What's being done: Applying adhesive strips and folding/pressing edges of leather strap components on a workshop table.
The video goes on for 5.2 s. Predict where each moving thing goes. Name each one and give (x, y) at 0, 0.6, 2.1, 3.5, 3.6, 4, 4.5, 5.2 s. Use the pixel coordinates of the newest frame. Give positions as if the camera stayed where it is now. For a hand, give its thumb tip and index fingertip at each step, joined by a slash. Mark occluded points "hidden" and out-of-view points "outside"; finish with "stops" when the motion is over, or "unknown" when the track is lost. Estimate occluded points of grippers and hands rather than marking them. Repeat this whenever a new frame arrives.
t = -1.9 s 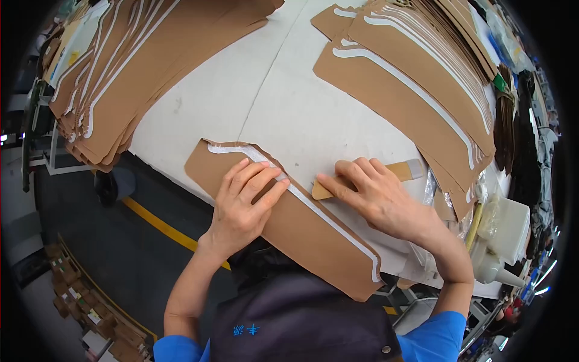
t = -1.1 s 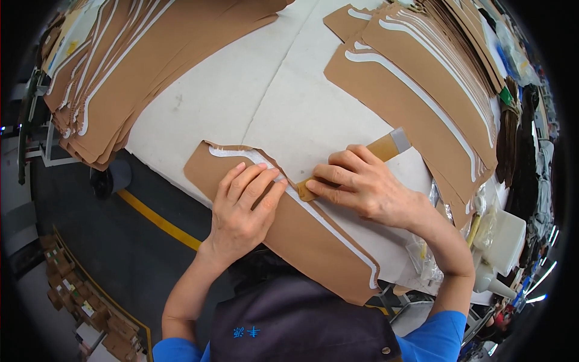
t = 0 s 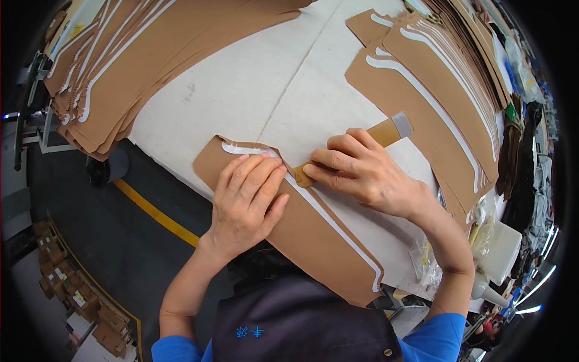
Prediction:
tan leather panel with white strip: (297, 222) (292, 217) (290, 214) (294, 224) (296, 225) (301, 224) (304, 227) (310, 231)
flat wooden scraper with gray end: (356, 149) (335, 135) (314, 106) (351, 153) (358, 156) (380, 170) (444, 222) (445, 230)
left hand: (279, 196)/(283, 170) (276, 193)/(277, 165) (271, 189)/(274, 165) (268, 184)/(270, 162) (269, 183)/(271, 163) (263, 183)/(267, 169) (254, 171)/(259, 133) (258, 159)/(268, 140)
right hand: (334, 187)/(313, 168) (324, 173)/(303, 154) (307, 151)/(286, 139) (330, 159)/(321, 129) (333, 163)/(326, 132) (349, 173)/(345, 144) (433, 225)/(444, 206) (438, 224)/(449, 208)

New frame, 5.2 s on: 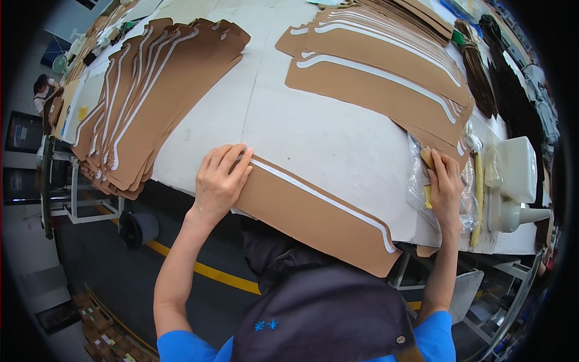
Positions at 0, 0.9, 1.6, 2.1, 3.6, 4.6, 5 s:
tan leather panel with white strip: (308, 214) (309, 213) (297, 211) (297, 210) (279, 195) (291, 195) (289, 194)
flat wooden scraper with gray end: (434, 167) (374, 207) (439, 170) (435, 169) (436, 176) stops
left hand: (247, 167)/(249, 150) (251, 172)/(250, 149) (236, 151)/(243, 144) (243, 154)/(250, 142) (280, 190)/(278, 173) (283, 192)/(289, 173) (277, 193)/(282, 176)
right hand: (434, 171)/(435, 149) (358, 230)/(364, 219) (438, 179)/(443, 160) (435, 179)/(440, 160) (299, 177)/(296, 174) (306, 171)/(305, 168) (298, 173)/(292, 164)

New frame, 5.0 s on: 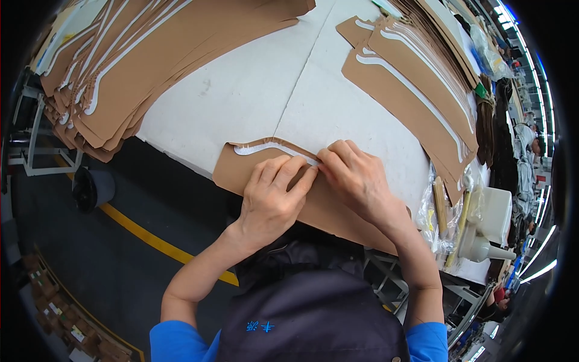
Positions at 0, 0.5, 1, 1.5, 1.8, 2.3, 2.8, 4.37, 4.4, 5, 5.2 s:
left hand: (299, 187)/(314, 170) (292, 189)/(307, 169) (287, 189)/(307, 168) (288, 170)/(303, 146) (281, 175)/(303, 149) (296, 180)/(311, 153) (302, 179)/(322, 160) (303, 179)/(325, 169) (303, 179)/(326, 169) (298, 177)/(324, 155) (293, 177)/(319, 156)
right hand: (330, 171)/(329, 160) (320, 161)/(324, 154) (313, 157)/(317, 150) (323, 178)/(319, 159) (327, 178)/(324, 161) (331, 178)/(331, 167) (340, 183)/(342, 173) (344, 175)/(347, 170) (344, 176)/(348, 170) (335, 186)/(332, 161) (335, 192)/(333, 163)

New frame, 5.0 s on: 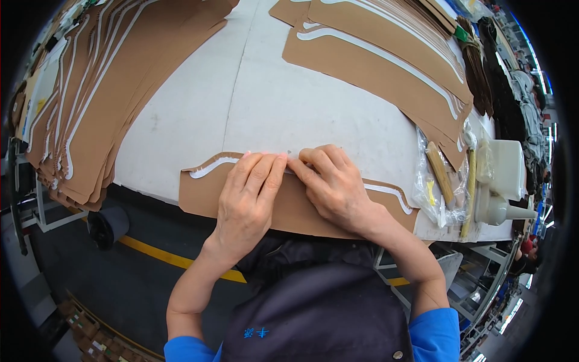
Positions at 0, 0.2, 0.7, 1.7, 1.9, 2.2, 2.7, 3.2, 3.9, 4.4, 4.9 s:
tan leather panel with white strip: (295, 199) (295, 199) (291, 201) (287, 202) (291, 203) (295, 203) (287, 196) (295, 195) (130, 83) stops
left hand: (266, 182)/(283, 155) (260, 183)/(279, 157) (250, 181)/(266, 158) (229, 180)/(246, 155) (224, 181)/(244, 155) (254, 190)/(271, 159) (211, 181)/(223, 154) (244, 179)/(238, 162) (82, 122)/(73, 112) (301, 29)/(294, 17) (303, 13)/(300, 9)
right hand: (308, 182)/(296, 157) (309, 188)/(297, 160) (290, 193)/(280, 158) (298, 199)/(293, 165) (331, 204)/(328, 171) (348, 206)/(348, 176) (338, 201)/(335, 170) (431, 177)/(436, 160) (375, 59)/(376, 52) (356, 47)/(355, 42) (347, 45)/(346, 41)

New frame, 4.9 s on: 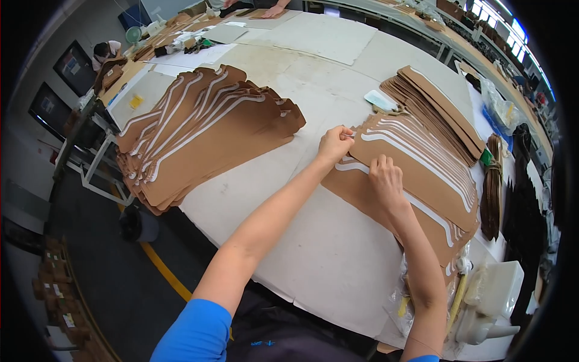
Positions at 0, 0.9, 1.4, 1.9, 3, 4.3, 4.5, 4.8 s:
tan leather panel with white strip: (416, 175) (428, 186) hidden (340, 284) (295, 260) (298, 262) (294, 261) (291, 259)
left hand: (351, 141)/(351, 135) (355, 136)/(354, 125) (375, 179)/(377, 161) (281, 239)/(295, 224) (349, 278)/(353, 277) (330, 284)/(345, 281) stops
right hand: (377, 173)/(377, 170) (374, 155)/(378, 156) unknown

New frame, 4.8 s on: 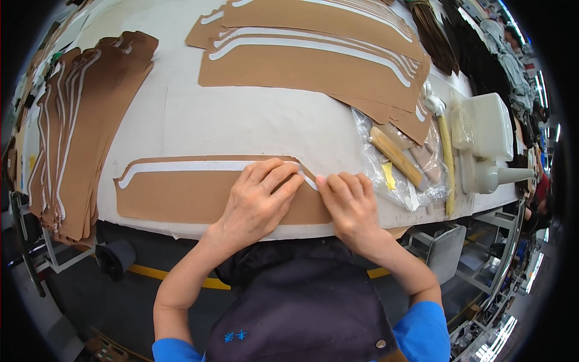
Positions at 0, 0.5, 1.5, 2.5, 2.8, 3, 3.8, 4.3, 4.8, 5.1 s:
flat wooden scraper with gray end: (398, 158) (398, 158) (398, 158) (398, 158) (398, 158) (397, 157) (395, 154) (360, 178) (362, 186) (360, 178)
tan leather panel with white strip: (219, 192) (270, 198) (261, 201) (259, 200) (266, 197) (271, 198) (214, 179) (214, 182) stops
left hand: (287, 194)/(299, 178) (201, 201)/(197, 191) (190, 199)/(178, 181) (185, 195)/(177, 175) (173, 185)/(165, 168) (166, 183)/(167, 176) (292, 197)/(291, 180) (291, 210)/(297, 186) (296, 215)/(301, 195) (297, 217)/(301, 194)
right hand: (330, 205)/(321, 178) (408, 202)/(406, 192) (203, 170)/(187, 170) (218, 171)/(190, 175) (208, 158)/(183, 158) (297, 124)/(281, 114) (398, 168)/(400, 145) (355, 195)/(327, 178) (348, 211)/(327, 190) (345, 206)/(324, 184)

